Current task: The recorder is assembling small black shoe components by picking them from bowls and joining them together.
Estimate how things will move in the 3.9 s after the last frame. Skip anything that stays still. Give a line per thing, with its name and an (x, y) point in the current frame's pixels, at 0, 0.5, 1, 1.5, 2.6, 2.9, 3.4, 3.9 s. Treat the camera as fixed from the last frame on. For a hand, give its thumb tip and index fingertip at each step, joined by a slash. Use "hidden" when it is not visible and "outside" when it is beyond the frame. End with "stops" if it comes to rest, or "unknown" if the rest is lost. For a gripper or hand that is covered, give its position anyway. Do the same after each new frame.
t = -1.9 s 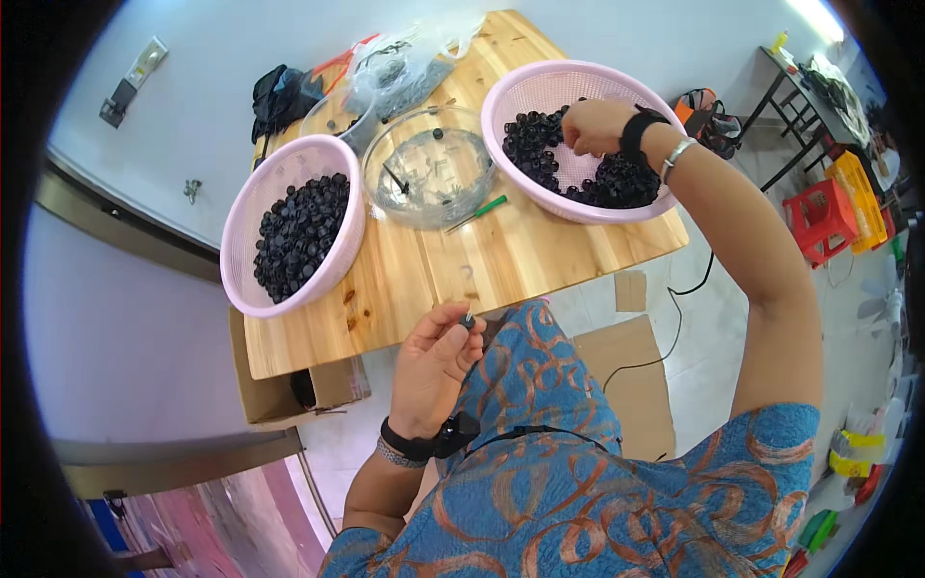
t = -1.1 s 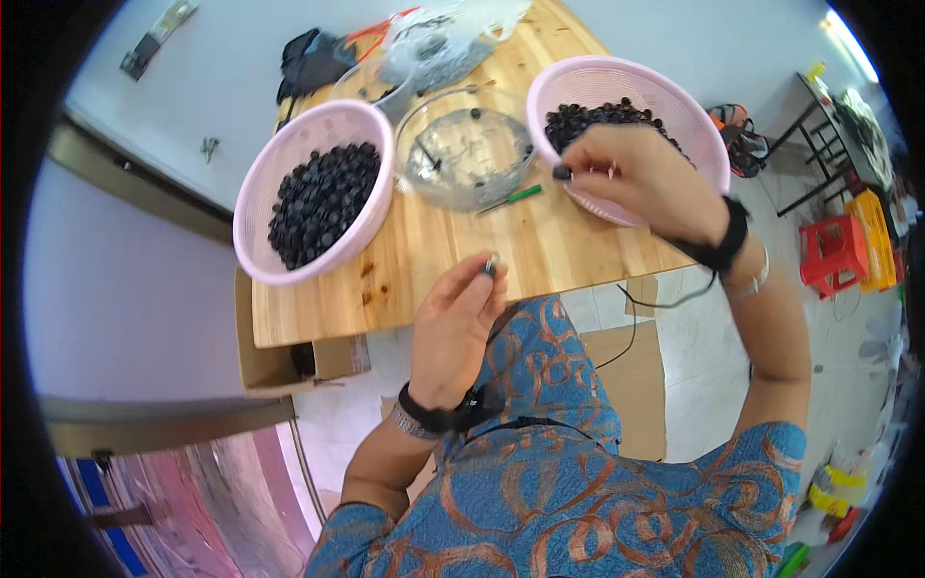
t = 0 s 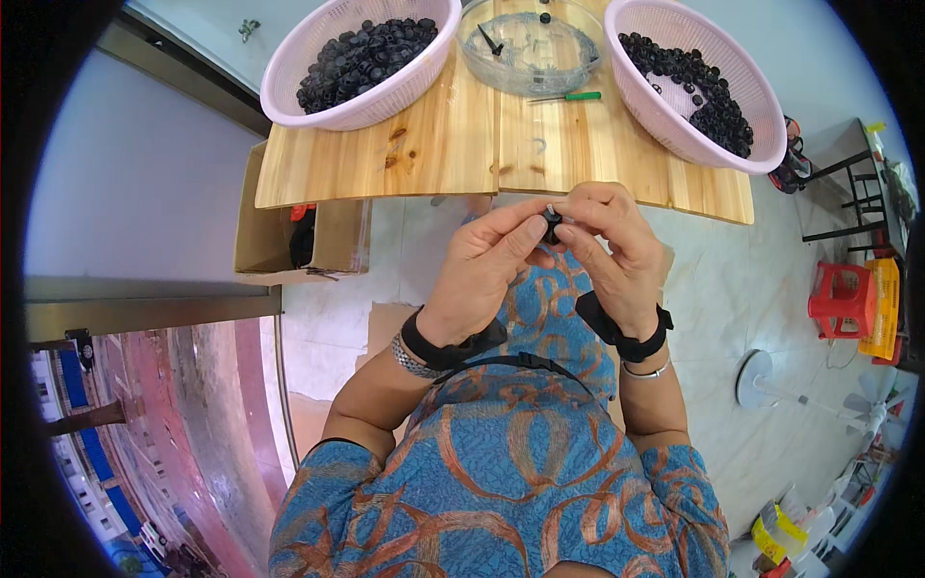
small black round insert with metal pin: (552, 217) (568, 224) (595, 228) (613, 224) (559, 236) (556, 236) (563, 235) (572, 238)
black round plastic cap: (551, 236) (559, 240) (553, 236) (549, 225) (532, 221) (536, 227) (535, 222) (543, 224)
left hand: (535, 224)/(553, 204) (552, 237)/(554, 213) (539, 234)/(549, 220) (534, 237)/(545, 208) (512, 227)/(533, 203) (520, 237)/(538, 208) (519, 233)/(533, 202) (528, 235)/(543, 204)
right hand: (564, 234)/(562, 205) (569, 244)/(575, 214) (594, 246)/(599, 217) (616, 239)/(615, 214) (563, 252)/(570, 227) (560, 253)/(571, 234) (570, 250)/(577, 235) (580, 253)/(587, 237)

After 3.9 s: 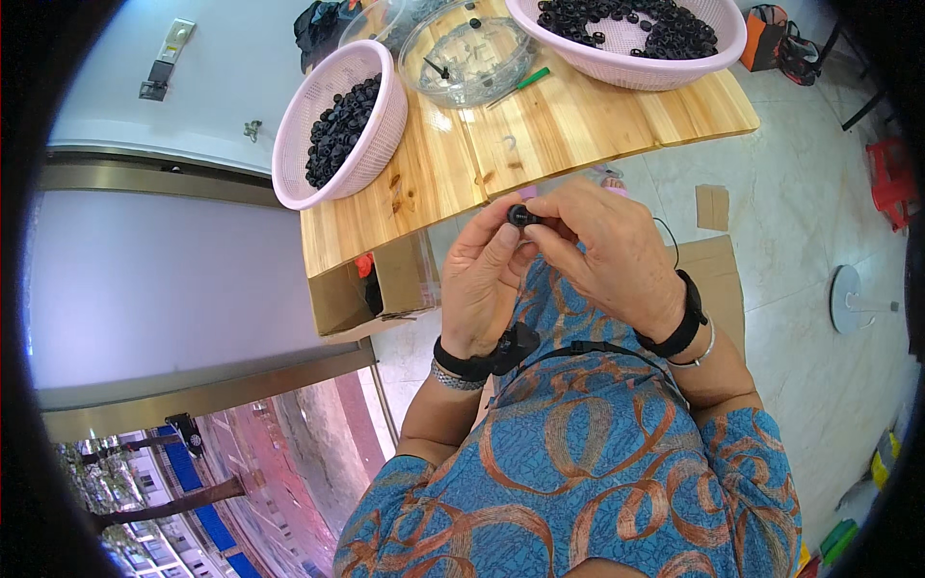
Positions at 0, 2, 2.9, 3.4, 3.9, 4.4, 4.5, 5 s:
small black round insert with metal pin: (533, 220) (520, 229) (541, 253) (525, 232) hidden hidden hidden hidden
black round plastic cap: (517, 215) (515, 228) (538, 253) (523, 233) hidden hidden hidden hidden
left hand: (506, 231)/(511, 197) (511, 243)/(514, 217) (525, 263)/(531, 233) (504, 240)/(509, 216) (295, 123)/(298, 103) (376, 41)/(379, 37) (382, 48)/(385, 43) (391, 50)/(390, 47)
right hand: (547, 230)/(549, 213) (538, 237)/(532, 219) (547, 282)/(567, 248) (544, 266)/(542, 222) (582, 237)/(575, 204) (602, 235)/(597, 204) (610, 232)/(606, 204) (632, 213)/(628, 190)

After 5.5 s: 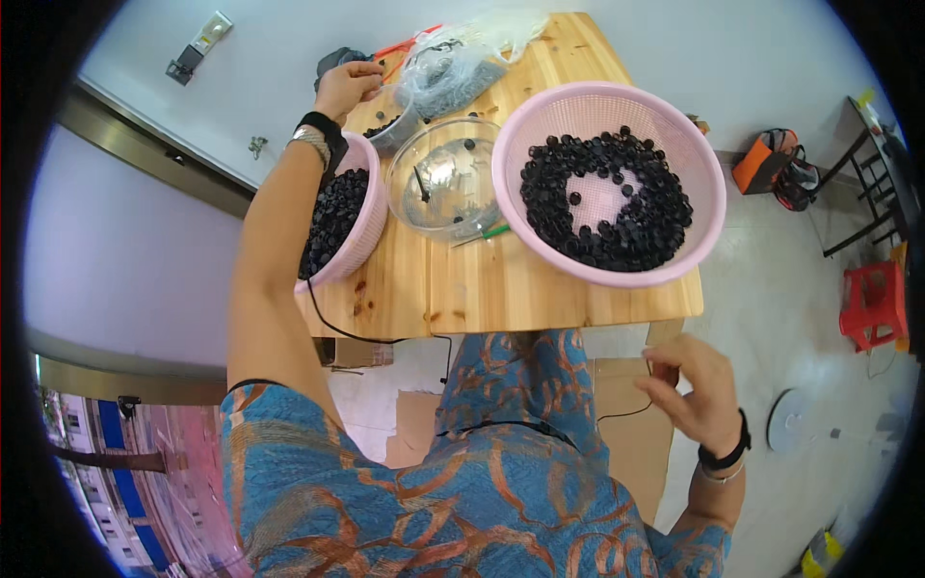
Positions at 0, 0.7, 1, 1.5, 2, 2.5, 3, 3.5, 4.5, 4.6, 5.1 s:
small black round insert: hidden (400, 312) (417, 330) (429, 348) (434, 350) (442, 356) (444, 354) (438, 347) (432, 329) (438, 333) (450, 331)
left hand: (378, 81)/(381, 75) (388, 321)/(401, 303) (405, 332)/(416, 320) (417, 350)/(430, 338) (423, 352)/(437, 341) (431, 357)/(446, 346) (432, 356)/(446, 344) (427, 349)/(440, 337) (419, 339)/(429, 317) (424, 344)/(433, 322) (438, 339)/(448, 319)
right hand: (638, 386)/(647, 359) (524, 186)/(535, 175) (472, 140)/(476, 139) (520, 151)/(520, 144) (468, 212)/(486, 207) (466, 216)/(472, 221) (480, 167)/(478, 162) (466, 171)/(471, 168) (441, 329)/(434, 319) (441, 339)/(437, 328) (466, 349)/(457, 325)

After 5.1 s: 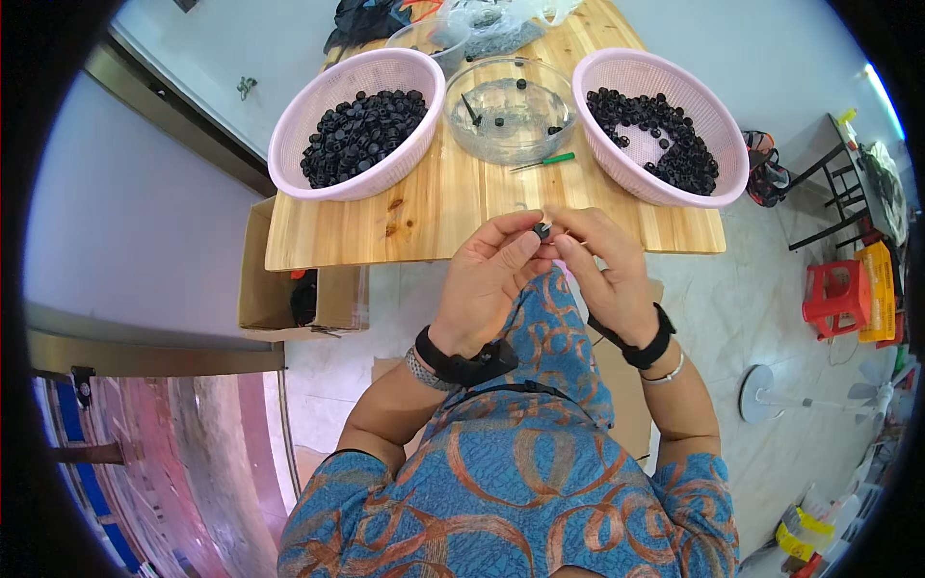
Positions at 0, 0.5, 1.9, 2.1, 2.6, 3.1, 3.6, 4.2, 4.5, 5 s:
small black round insert: (541, 230) (534, 240) (553, 208) (553, 240) (543, 250) (542, 263) (577, 251) (566, 255) (560, 274) (568, 271)
black round plastic cap: hidden hidden (580, 232) (569, 260) (547, 270) (534, 262) (522, 255) (529, 262) (534, 270) (543, 274)
left hand: (527, 237)/(536, 218) (519, 247)/(530, 229) (540, 221)/(552, 202) (543, 247)/(553, 227) (525, 260)/(542, 237) (523, 269)/(542, 249) (503, 257)/(519, 239) (519, 265)/(528, 245) (540, 276)/(540, 255) (555, 281)/(557, 263)
right hand: (569, 242)/(561, 216) (690, 139)/(688, 134) (594, 245)/(592, 223) (581, 271)/(583, 246) (557, 266)/(554, 239) (549, 278)/(544, 252) (578, 263)/(577, 240) (576, 266)/(565, 244) (565, 287)/(555, 260) (576, 286)/(570, 258)

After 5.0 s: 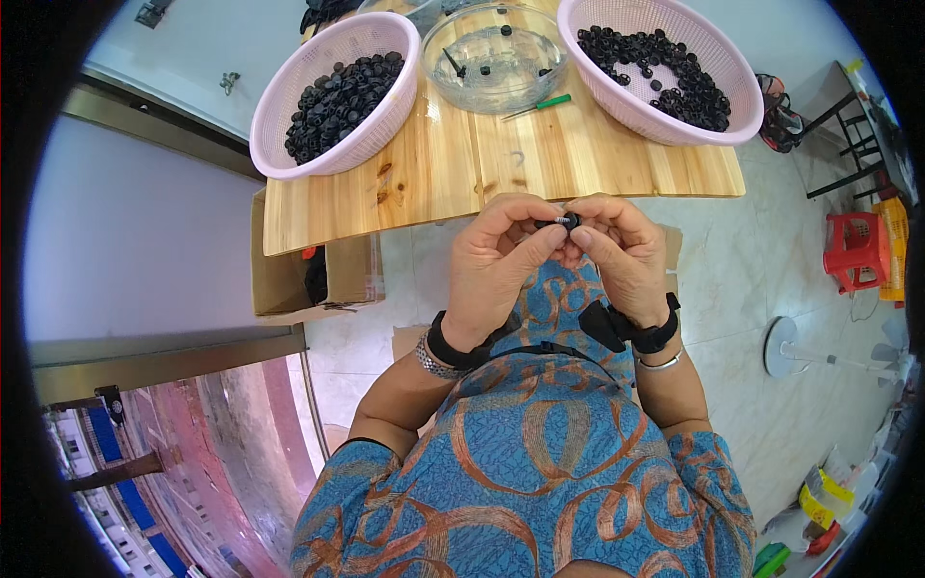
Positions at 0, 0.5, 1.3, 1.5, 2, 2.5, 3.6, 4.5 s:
black round plastic cap: (543, 225) (523, 198) (536, 205) (535, 210) (537, 210) (542, 212) (558, 221) (558, 229)
left hand: (557, 232)/(557, 213) (508, 209)/(514, 188) (516, 214)/(534, 187) (513, 213)/(537, 189) (514, 209)/(542, 192) (517, 209)/(547, 193) (535, 225)/(552, 203) (538, 230)/(552, 207)
right hand: (581, 237)/(573, 206) (571, 236)/(575, 208) (570, 229)/(574, 204) (567, 232)/(574, 209) (564, 236)/(573, 213) (571, 238)/(581, 216) (576, 244)/(585, 223) (579, 248)/(591, 235)

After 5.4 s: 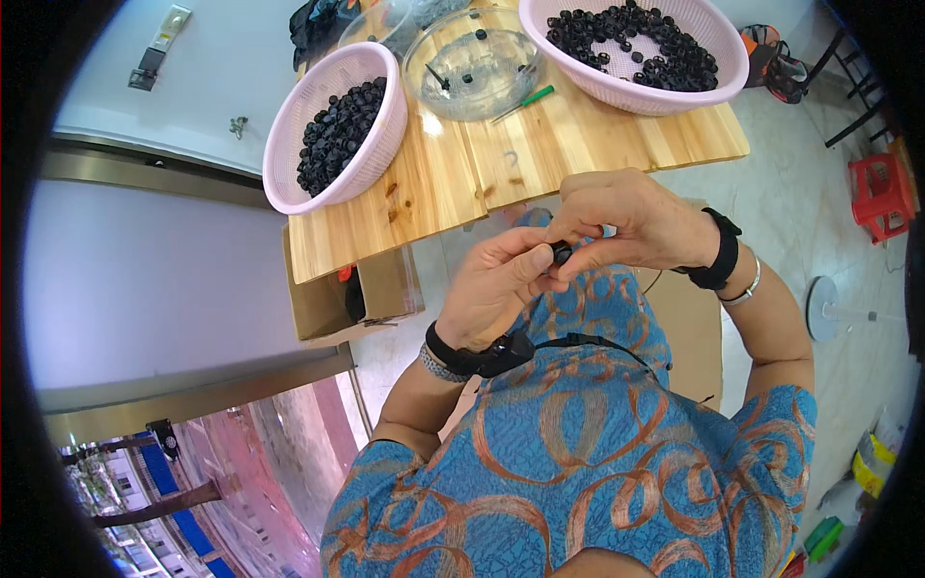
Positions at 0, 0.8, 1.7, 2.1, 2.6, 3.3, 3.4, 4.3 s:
small black round insert: (562, 253) (563, 231) (561, 223) (561, 237) (565, 251) (551, 240) (546, 237) (534, 240)
black round plastic cap: (559, 253) (562, 231) (559, 223) (559, 237) (564, 251) (550, 240) (544, 237) (534, 240)
left hand: (539, 250)/(563, 232) (543, 225)/(579, 219) (543, 219)/(576, 209) (542, 235)/(573, 233) (551, 251)/(582, 256) (532, 241)/(564, 234) (527, 237)/(558, 233) (514, 245)/(549, 237)
right hand: (578, 281)/(565, 242) (565, 255)/(577, 216) (571, 237)/(563, 210) (568, 255)/(564, 222) (574, 273)/(568, 238) (555, 261)/(541, 231) (554, 259)/(537, 223) (540, 257)/(525, 234)

